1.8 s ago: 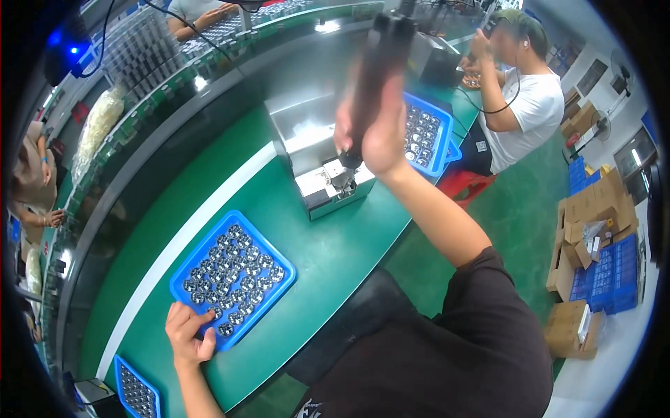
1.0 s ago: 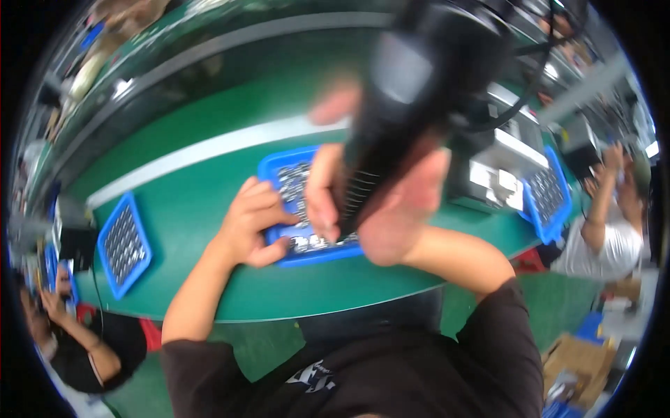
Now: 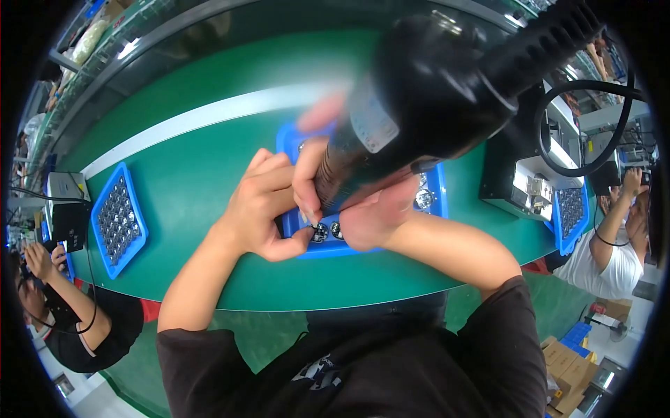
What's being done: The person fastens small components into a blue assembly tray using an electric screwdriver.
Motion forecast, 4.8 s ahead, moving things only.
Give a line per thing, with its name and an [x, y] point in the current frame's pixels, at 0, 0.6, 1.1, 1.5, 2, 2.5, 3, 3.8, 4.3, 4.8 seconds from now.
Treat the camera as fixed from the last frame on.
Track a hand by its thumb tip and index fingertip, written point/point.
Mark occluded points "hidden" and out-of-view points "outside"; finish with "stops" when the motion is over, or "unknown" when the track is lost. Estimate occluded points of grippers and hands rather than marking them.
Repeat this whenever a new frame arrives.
black electric screwdriver: [408, 115] [428, 115] [427, 109] [427, 108] [390, 122] [375, 158] [380, 123] [634, 240] [607, 197] [586, 157]
left hand: [297, 231]/[308, 218] [296, 219]/[314, 208] [296, 214]/[313, 211] [296, 218]/[312, 213] [293, 221]/[305, 216] [296, 227]/[301, 223] [293, 221]/[296, 202] [298, 214]/[288, 209] [311, 223]/[305, 219] [422, 240]/[417, 201]
right hand: [450, 194]/[300, 111] [466, 191]/[310, 104] [476, 184]/[315, 96] [475, 187]/[318, 97] [439, 191]/[303, 112] [379, 228]/[288, 144] [433, 203]/[336, 94] [641, 273]/[636, 190] [628, 222]/[601, 155] [608, 204]/[543, 80]

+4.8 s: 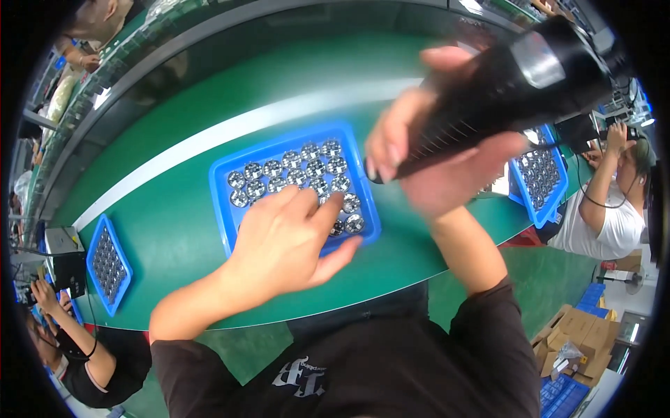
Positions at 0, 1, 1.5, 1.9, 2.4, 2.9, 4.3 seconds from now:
black electric screwdriver: [492, 102] [456, 101] [467, 101] [463, 98] [454, 78] [460, 66] [441, 114]
small round metal component: [341, 184] [341, 184] [341, 184] [338, 188] [312, 189] [301, 188] [199, 290]
left hand: [350, 242]/[336, 204] [359, 233]/[338, 184] [359, 220]/[341, 187] [347, 203]/[338, 195] [337, 188]/[327, 183] [326, 191]/[318, 181] [200, 298]/[193, 296]
right hand: [544, 152]/[414, 37] [471, 141]/[388, 66] [481, 137]/[384, 65] [477, 132]/[389, 71] [471, 113]/[405, 68] [477, 108]/[418, 70] [502, 114]/[408, 62]

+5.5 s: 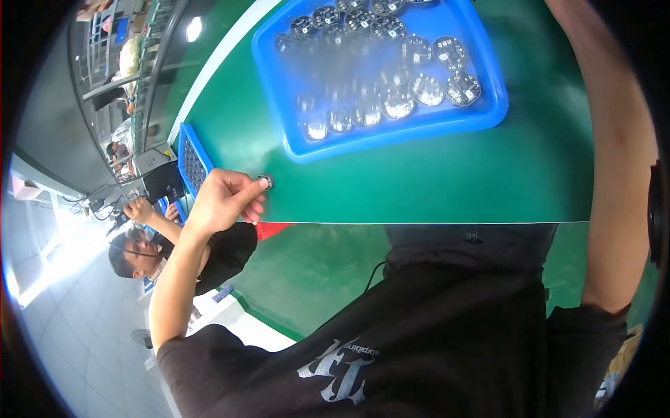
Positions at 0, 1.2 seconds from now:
left hand: [266, 180]/[258, 200] [280, 186]/[249, 146]

